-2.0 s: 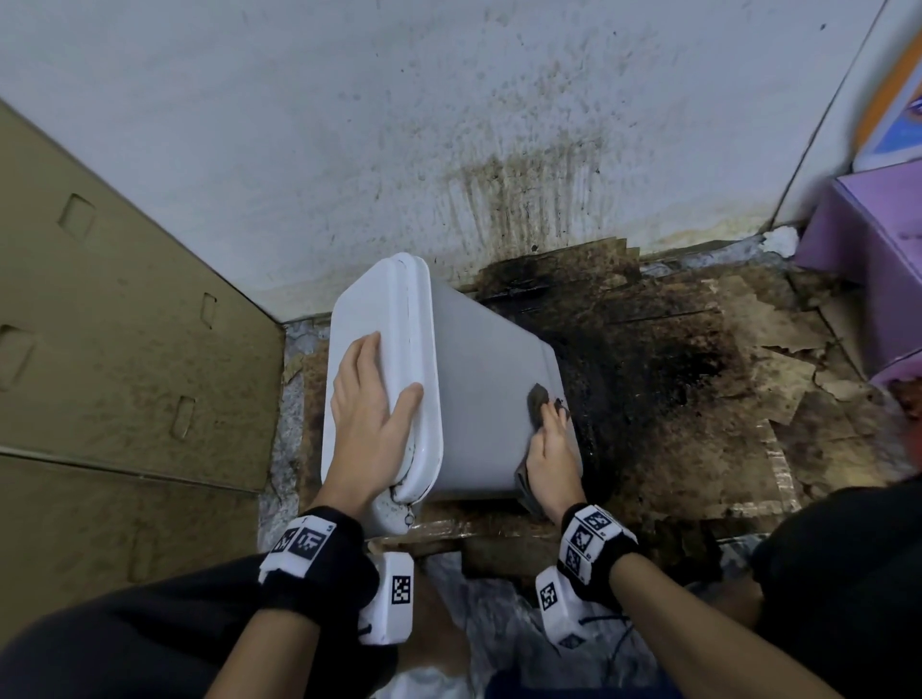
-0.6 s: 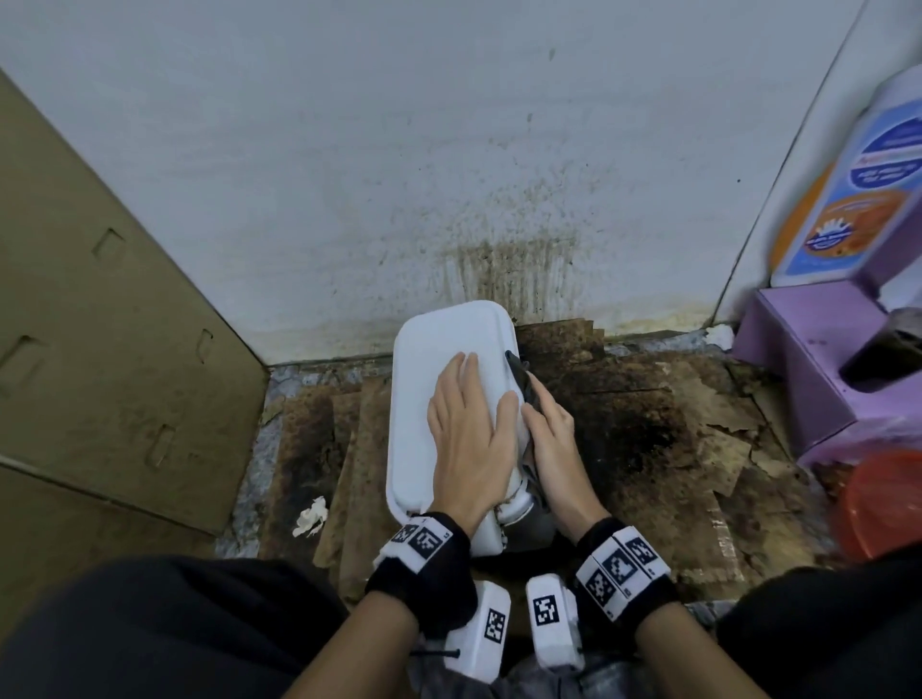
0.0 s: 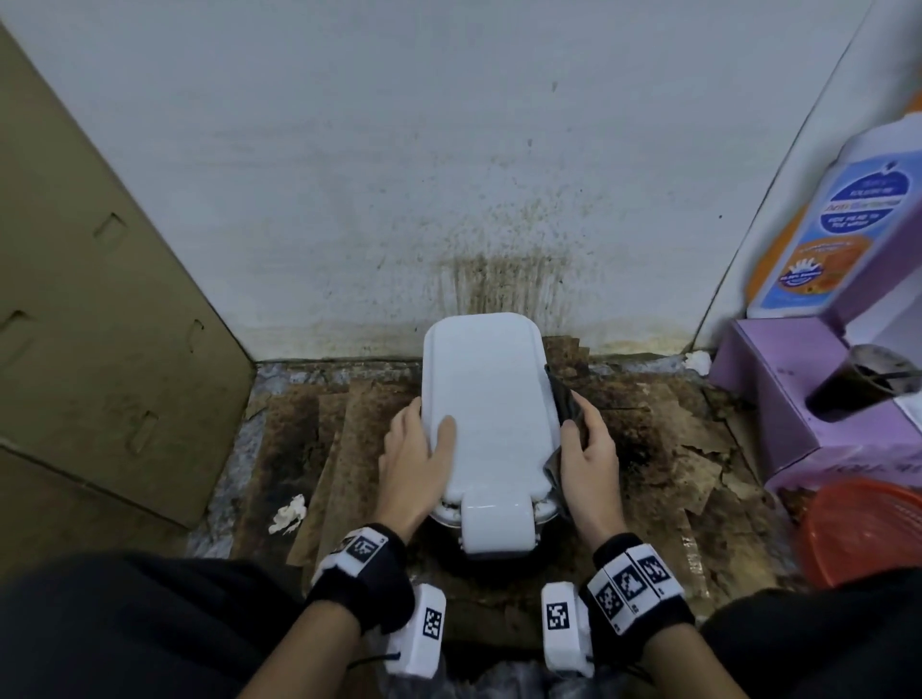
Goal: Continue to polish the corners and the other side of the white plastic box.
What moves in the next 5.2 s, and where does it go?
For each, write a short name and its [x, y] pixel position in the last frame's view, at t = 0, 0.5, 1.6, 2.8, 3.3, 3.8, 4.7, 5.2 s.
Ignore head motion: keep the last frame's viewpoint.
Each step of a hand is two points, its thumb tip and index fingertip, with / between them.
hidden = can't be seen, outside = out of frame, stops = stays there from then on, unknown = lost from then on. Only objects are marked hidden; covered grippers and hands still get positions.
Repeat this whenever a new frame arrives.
dark folded sandpaper: [560, 425] [515, 391] [507, 389] [547, 402] [557, 421] [558, 436] [560, 386] [565, 367]
left hand: [446, 415]/[424, 397] [447, 411]/[426, 392] [449, 411]/[429, 391] [447, 408]/[428, 385] [450, 408]/[427, 385] [461, 398]/[456, 370] [405, 387]/[409, 390] [417, 442]/[405, 456]
right hand: [571, 418]/[569, 389] [508, 420]/[508, 376] [497, 423]/[494, 381] [566, 405]/[559, 374] [563, 405]/[560, 378] [569, 416]/[574, 386] [570, 364]/[581, 344] [558, 327]/[557, 330]

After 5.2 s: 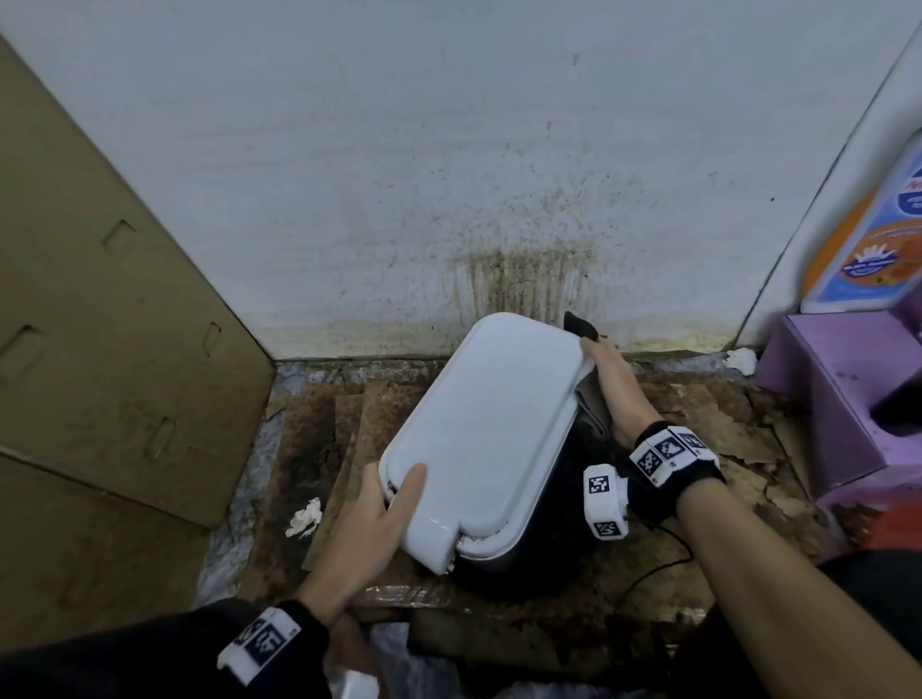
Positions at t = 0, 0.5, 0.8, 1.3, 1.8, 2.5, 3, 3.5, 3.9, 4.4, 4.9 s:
white plastic pedal bin: [487, 437] [511, 439] [517, 455] [510, 456] [521, 453] [504, 452] [509, 456] [495, 455] [497, 453] [505, 453] [511, 451]
dark folded sandpaper: [586, 378] [636, 397] [642, 447] [646, 440] [639, 490] [555, 397] [432, 404] [616, 452] [618, 452] [514, 403] [445, 400]
left hand: [418, 468]/[408, 478] [406, 432]/[413, 423] [416, 425]/[417, 420] [407, 433]/[374, 489] [421, 387]/[394, 403] [390, 388]/[368, 362] [382, 393]/[368, 362] [382, 392]/[379, 364] [381, 394]/[377, 369] stops
right hand: [578, 335]/[578, 335] [635, 367]/[659, 366] [662, 425]/[685, 425] [636, 379]/[643, 383] [680, 450]/[680, 439] [546, 417]/[561, 379] [442, 439]/[447, 391] [638, 425]/[639, 400] [644, 427]/[643, 404] [501, 453]/[498, 403] [412, 447]/[431, 405]

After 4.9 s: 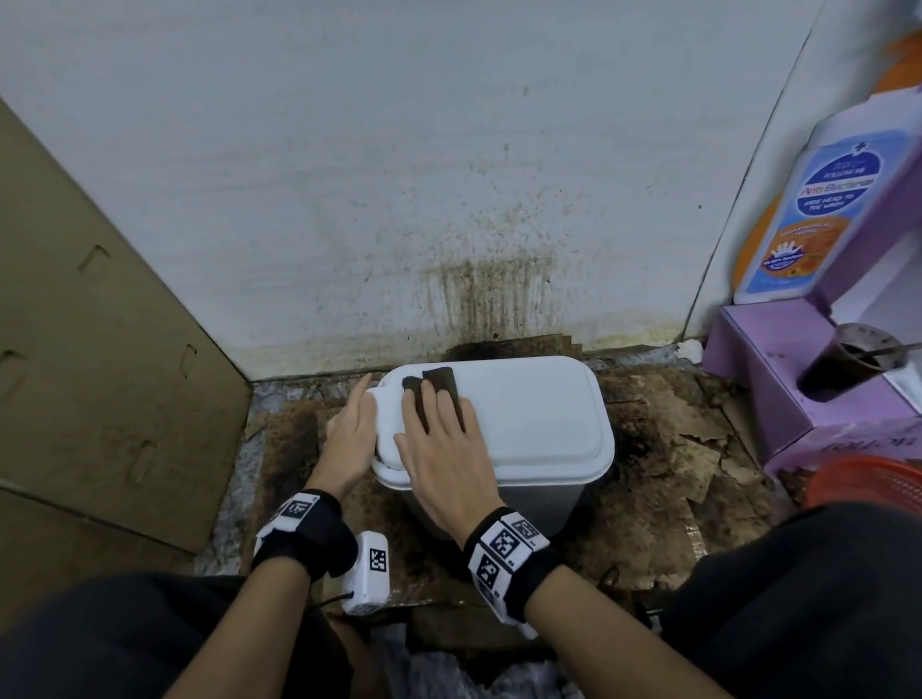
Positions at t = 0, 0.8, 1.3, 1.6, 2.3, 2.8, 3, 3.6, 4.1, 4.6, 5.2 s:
white plastic pedal bin: [494, 437] [476, 441] [491, 437] [447, 431] [415, 427] [410, 422] [404, 419] [398, 420] stops
dark folded sandpaper: [432, 392] [575, 409] [597, 433] [567, 423] [468, 377] [474, 399] [483, 418] [461, 396] [408, 384] [479, 420] [478, 413]
left hand: [369, 390]/[371, 372] [370, 385]/[367, 369] [405, 377]/[366, 360] [511, 377]/[491, 338] [431, 361]/[412, 320] [394, 360]/[381, 322] [380, 360]/[368, 322] [367, 362]/[356, 323] [377, 363]/[366, 323] [368, 363]/[358, 324] [369, 364]/[361, 326]
right hand: [406, 437]/[419, 399] [590, 397]/[592, 369] [607, 392]/[607, 383] [575, 381]/[573, 376] [484, 372]/[476, 350] [479, 416]/[481, 388] [489, 420]/[494, 399] [465, 416]/[465, 386] [415, 385]/[420, 354] [480, 413]/[484, 394] [484, 416]/[484, 397]

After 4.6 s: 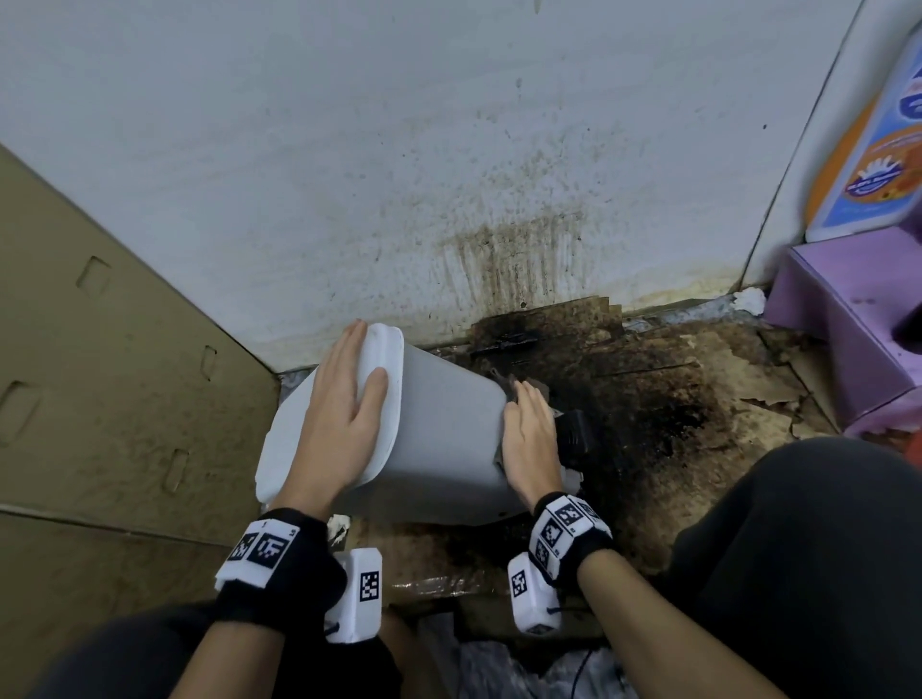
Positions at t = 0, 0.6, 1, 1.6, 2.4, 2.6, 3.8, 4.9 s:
white plastic pedal bin: [415, 429] [415, 430] [412, 433] [412, 434] [416, 436] [409, 439] [408, 435] [497, 436]
dark folded sandpaper: [511, 411] [510, 403] [426, 381] [491, 396] [479, 400] [432, 380] [516, 387] [620, 404]
left hand: [376, 368]/[362, 322] [378, 370]/[365, 324] [388, 372]/[375, 324] [369, 375]/[357, 326] [376, 379]/[365, 331] [383, 380]/[371, 331] [463, 358]/[449, 312] [368, 412]/[354, 434]
right hand: [512, 404]/[515, 380] [517, 406]/[515, 383] [431, 379]/[428, 343] [487, 417]/[493, 385] [481, 400]/[482, 370] [424, 411]/[428, 366] [543, 362]/[518, 337] [639, 368]/[634, 341]

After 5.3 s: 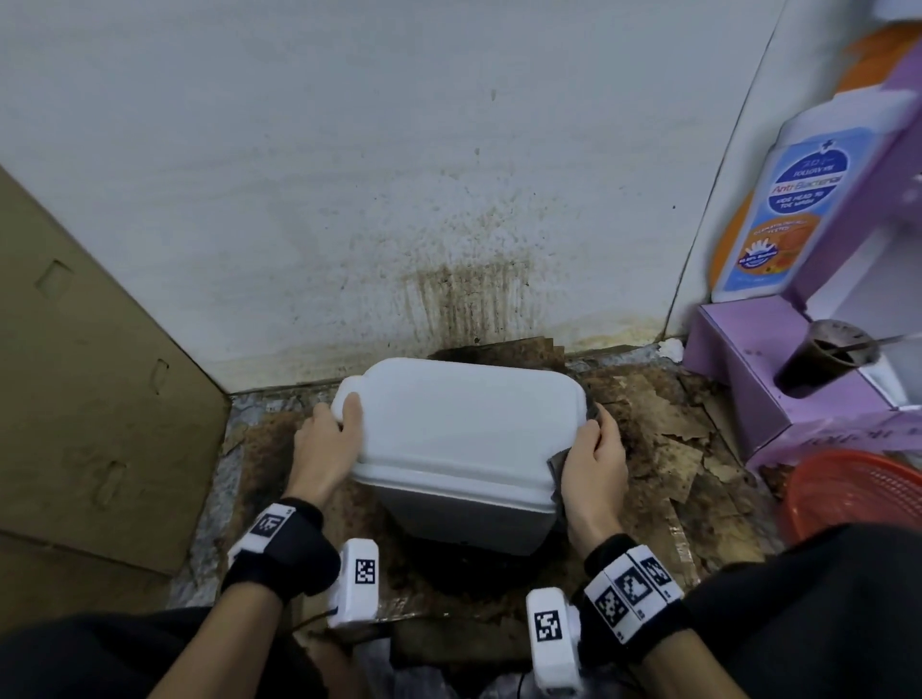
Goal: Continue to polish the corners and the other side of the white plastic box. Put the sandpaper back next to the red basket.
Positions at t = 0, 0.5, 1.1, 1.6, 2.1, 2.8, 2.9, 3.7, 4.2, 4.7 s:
dark folded sandpaper: [563, 461] [558, 482] [578, 450] [537, 511] [551, 468] [546, 476] [550, 465] [427, 439] [452, 476] [443, 436]
left hand: [351, 392]/[336, 418] [361, 372]/[352, 387] [387, 436]/[403, 480] [396, 380]/[385, 408] [425, 431]/[414, 433] [419, 419]/[417, 403] [404, 418]/[413, 405] [370, 402]/[400, 400] [449, 411]/[442, 405] [421, 378]/[408, 382]
right hand: [598, 421]/[601, 400] [591, 446]/[599, 424] [577, 405]/[548, 394] [566, 462]/[558, 434] [544, 422]/[525, 407] [555, 450]/[546, 430] [560, 428]/[550, 410] [415, 491]/[403, 440] [477, 463]/[466, 429] [447, 457]/[454, 442]

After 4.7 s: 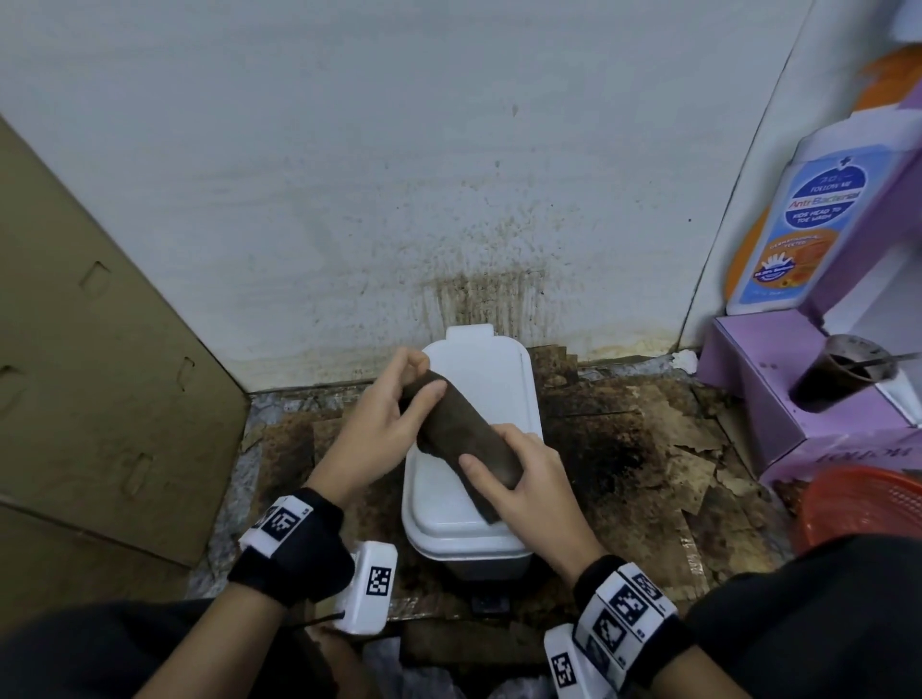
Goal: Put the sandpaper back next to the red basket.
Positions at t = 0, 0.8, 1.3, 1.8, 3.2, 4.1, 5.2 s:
dark folded sandpaper: [461, 437] [474, 461] [473, 464] [471, 462] [484, 456] outside [860, 598]
left hand: [442, 380]/[430, 384] [411, 423]/[399, 442] [402, 429]/[414, 444] [397, 420]/[408, 443] [420, 430]/[418, 444] outside [813, 537]/[803, 522]
right hand: [465, 457]/[471, 443] [520, 436]/[530, 428] [531, 437]/[552, 426] [510, 447]/[542, 458] [552, 434]/[553, 435] outside [921, 647]/outside

